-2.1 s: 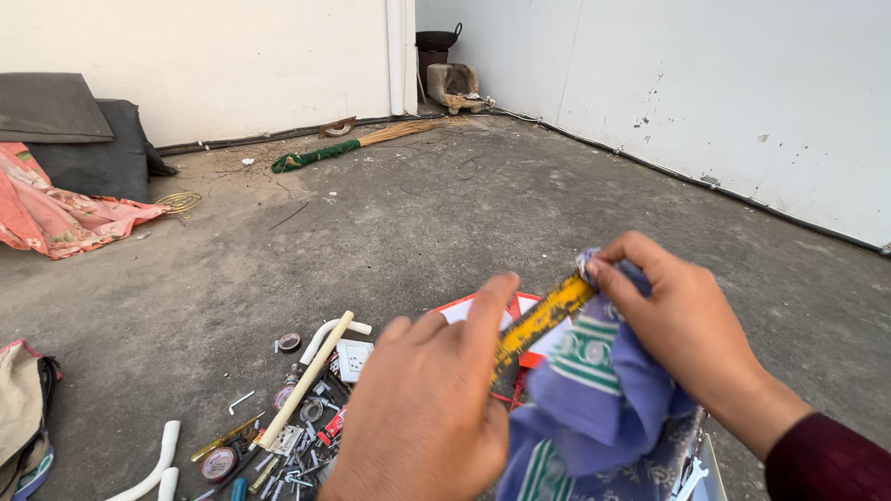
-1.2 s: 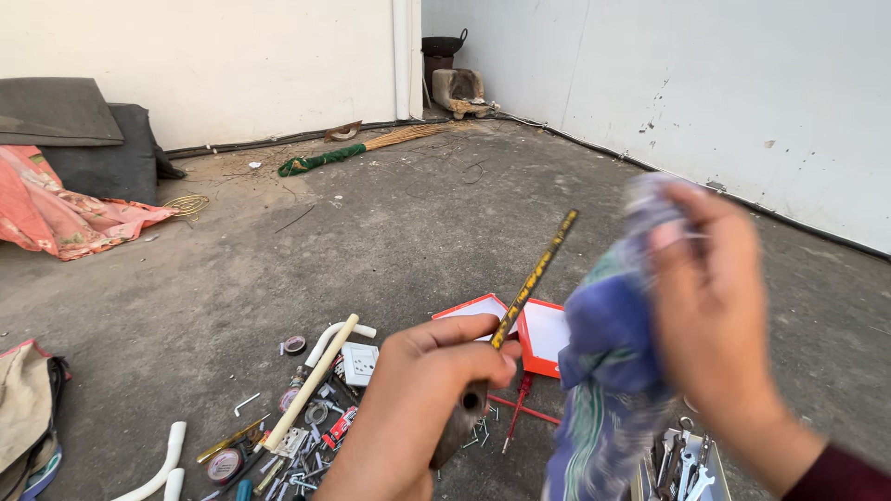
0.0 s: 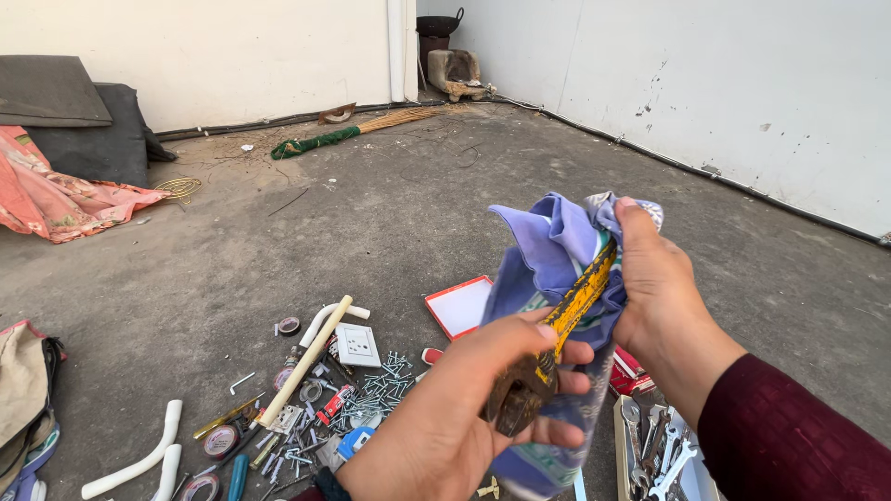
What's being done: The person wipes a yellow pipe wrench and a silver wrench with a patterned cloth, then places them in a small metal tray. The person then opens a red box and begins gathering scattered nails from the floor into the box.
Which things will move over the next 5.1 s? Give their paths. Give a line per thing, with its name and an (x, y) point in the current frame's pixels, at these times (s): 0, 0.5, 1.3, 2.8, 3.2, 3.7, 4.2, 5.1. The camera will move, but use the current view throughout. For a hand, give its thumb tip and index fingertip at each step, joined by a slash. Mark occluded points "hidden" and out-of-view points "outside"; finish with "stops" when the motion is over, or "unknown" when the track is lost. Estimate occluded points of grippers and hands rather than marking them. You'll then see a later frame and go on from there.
yellow adjustable wrench: (568, 313) (575, 314) (476, 336) (466, 280) (463, 267) (478, 257) (467, 258) (519, 319)
purple patterned cloth: (550, 285) (607, 332) (530, 367) (491, 338) (480, 337) (527, 380) (514, 378) (569, 384)
left hand: (530, 333)/(564, 334) (523, 340)/(555, 326) (455, 307)/(493, 319) (429, 291)/(450, 294) (425, 270)/(469, 276) (441, 276)/(469, 267) (428, 276)/(453, 281) (490, 302)/(523, 323)
right hand: (624, 193)/(600, 213) (656, 191)/(650, 206) (500, 325)/(495, 299) (475, 368)/(464, 327) (469, 400)/(455, 354) (505, 300)/(505, 273) (491, 335)/(489, 294) (550, 285)/(548, 255)

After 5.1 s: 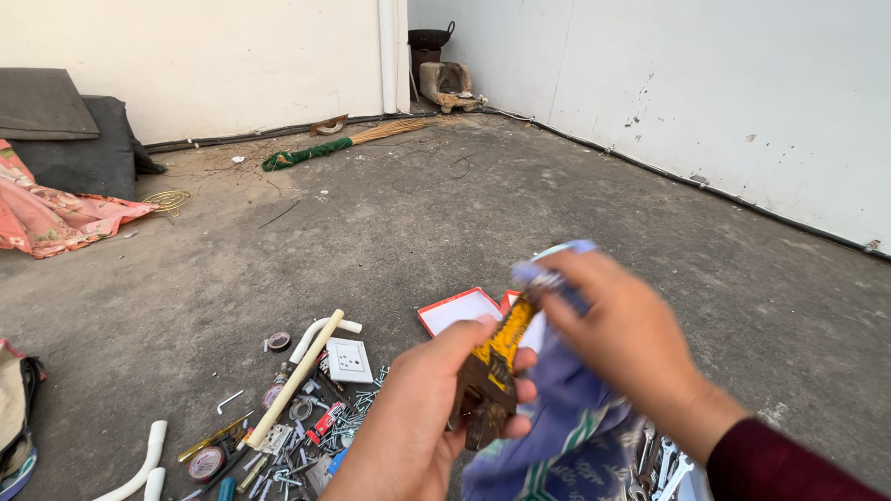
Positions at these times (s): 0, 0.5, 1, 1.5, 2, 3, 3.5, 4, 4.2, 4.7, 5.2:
yellow adjustable wrench: (512, 331) (486, 326) (497, 329) (528, 339) (497, 349) (484, 365) (474, 288) (475, 291) (473, 292) (494, 316) (486, 313)
purple patterned cloth: (564, 397) (535, 405) (554, 402) (590, 396) (562, 350) (537, 424) (490, 369) (502, 377) (505, 393) (559, 396) (539, 401)
left hand: (483, 315)/(517, 335) (445, 312)/(492, 312) (458, 329)/(504, 346) (484, 340)/(522, 390) (437, 333)/(495, 359) (470, 316)/(512, 348) (417, 295)/(458, 304) (427, 293)/(464, 304) (433, 289)/(457, 306) (463, 295)/(492, 321) (448, 307)/(486, 325)
right hand: (544, 296)/(542, 266) (506, 333)/(503, 297) (528, 324)/(525, 288) (578, 285)/(587, 255) (530, 351)/(494, 296) (500, 334)/(493, 301) (471, 423)/(465, 384) (458, 406)/(460, 364) (467, 390)/(472, 349) (541, 289)/(553, 277) (509, 311)/(522, 292)

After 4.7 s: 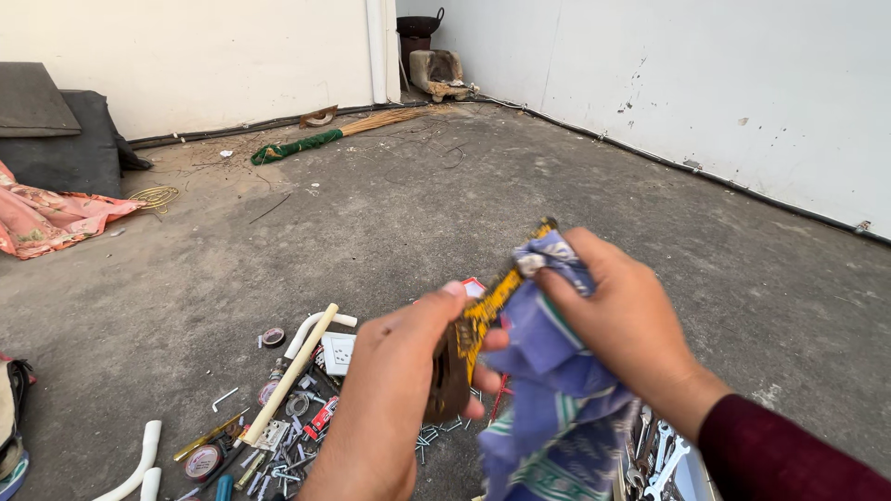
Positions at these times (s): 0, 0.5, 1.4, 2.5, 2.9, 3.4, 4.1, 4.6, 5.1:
yellow adjustable wrench: (490, 303) (481, 301) (493, 320) (519, 300) (546, 296) (577, 326) (595, 329) (472, 283) (527, 318)
purple patterned cloth: (557, 383) (537, 389) (545, 384) (561, 362) (517, 330) (557, 299) (617, 350) (574, 286) (537, 295)
left hand: (458, 283)/(488, 309) (443, 296)/(482, 313) (472, 301)/(500, 337) (474, 289)/(512, 302) (535, 316)/(531, 323) (594, 352)/(580, 331) (546, 328)/(573, 372) (410, 274)/(444, 296) (505, 302)/(528, 347)
right hand: (537, 276)/(549, 264) (505, 298)/(518, 280) (521, 295)/(527, 283) (615, 215)/(596, 231) (548, 260)/(525, 272) (606, 219)/(568, 235) (693, 203)/(676, 211) (589, 247)/(575, 242) (548, 235)/(531, 239)

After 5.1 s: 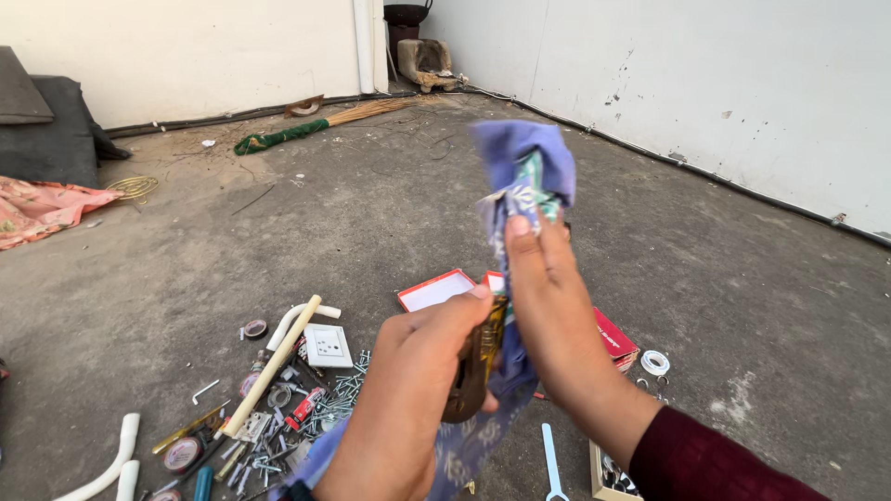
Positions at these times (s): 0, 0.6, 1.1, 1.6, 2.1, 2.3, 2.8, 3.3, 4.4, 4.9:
yellow adjustable wrench: (497, 309) (450, 338) (524, 303) (549, 326) (512, 314) (484, 307) (466, 308) (473, 308) (438, 288) (488, 312)
purple patterned cloth: (511, 285) (472, 291) (487, 294) (565, 338) (547, 342) (518, 365) (480, 390) (520, 331) (469, 338) (510, 353)
left hand: (474, 293)/(498, 338) (444, 292)/(474, 324) (522, 317)/(548, 325) (528, 318)/(553, 361) (450, 305)/(489, 323) (419, 290)/(450, 303) (417, 291)/(454, 310) (409, 297)/(453, 310) (376, 279)/(414, 294) (417, 304)/(460, 316)
right hand: (520, 225)/(506, 230) (483, 269)/(490, 240) (537, 227)/(528, 243) (601, 200)/(584, 217) (619, 208)/(572, 217) (561, 220)/(505, 252) (492, 239)/(472, 257) (518, 229)/(480, 248) (435, 282)/(432, 297) (551, 221)/(530, 228)

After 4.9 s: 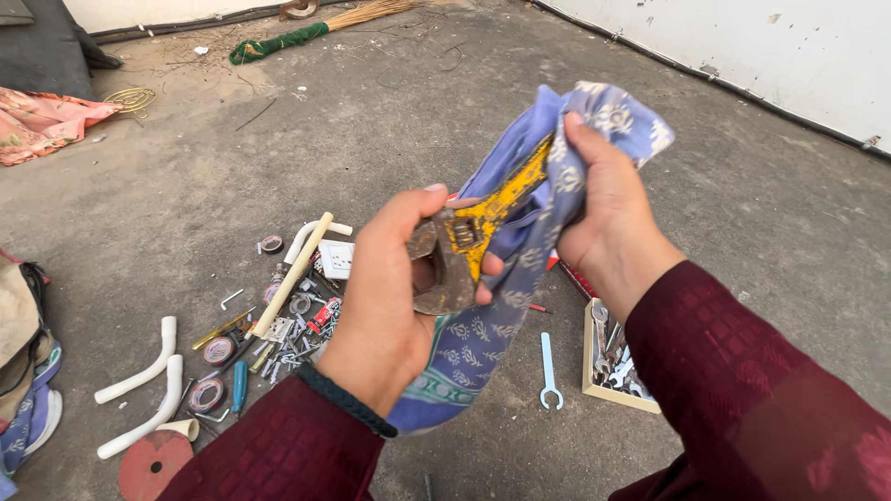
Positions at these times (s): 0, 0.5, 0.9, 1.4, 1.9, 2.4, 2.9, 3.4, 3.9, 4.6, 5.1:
yellow adjustable wrench: (501, 202) (465, 190) (465, 177) (504, 185) (500, 184) (508, 177) (515, 181) (495, 164) (480, 264) (402, 216) (381, 169)
purple patterned cloth: (518, 250) (488, 268) (478, 224) (490, 282) (504, 263) (495, 273) (511, 267) (510, 203) (498, 291) (462, 227) (612, 204)
left hand: (430, 191)/(472, 207) (395, 178)/(442, 193) (395, 171)/(447, 176) (408, 267)/(423, 215) (316, 390)/(317, 368) (408, 262)/(397, 251) (500, 197)/(500, 226) (469, 155)/(473, 208) (404, 189)/(422, 129) (396, 235)/(379, 203) (367, 189)/(346, 203)
right hand: (570, 113)/(546, 123) (509, 138)/(491, 151) (462, 160)/(444, 175) (514, 141)/(501, 147) (507, 142)/(493, 147) (520, 134)/(509, 140) (532, 134)/(522, 140) (487, 135)/(465, 153) (473, 266)/(460, 218) (488, 207)/(450, 179) (633, 94)/(725, 36)

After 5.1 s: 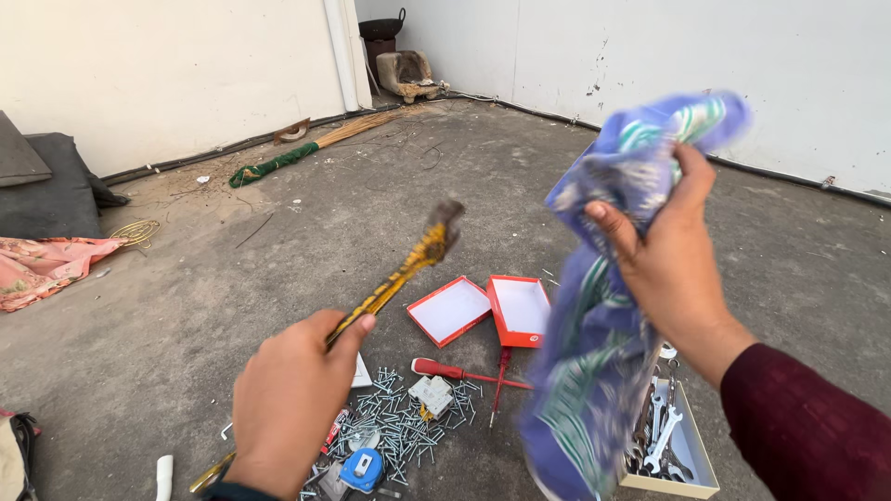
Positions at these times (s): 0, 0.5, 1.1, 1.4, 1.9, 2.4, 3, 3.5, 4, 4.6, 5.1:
yellow adjustable wrench: (381, 295) (447, 251) (443, 236) (449, 261) (416, 222) (419, 264) (447, 269) (468, 293) (468, 321) (398, 346) (352, 311)
purple patterned cloth: (606, 299) (482, 381) (481, 396) (515, 361) (456, 384) (556, 304) (457, 376) (489, 274) (469, 335) (413, 383) (465, 359)
left hand: (371, 317)/(351, 332) (405, 299)/(403, 314) (408, 283)/(417, 311) (410, 300)/(407, 361) (386, 254)/(407, 306) (375, 277)/(399, 360) (419, 273)/(430, 358) (484, 310)/(460, 338) (352, 252)/(361, 251) (387, 325)/(372, 347) (269, 279)/(275, 328)
right hand: (601, 203)/(666, 146) (437, 342)/(441, 302) (435, 296)/(443, 270) (501, 208)/(517, 203) (411, 298)/(419, 279) (598, 142)/(617, 134) (430, 231)/(455, 187) (482, 198)/(457, 236) (425, 283)/(433, 265) (438, 383)/(434, 352) (478, 314)/(446, 262)

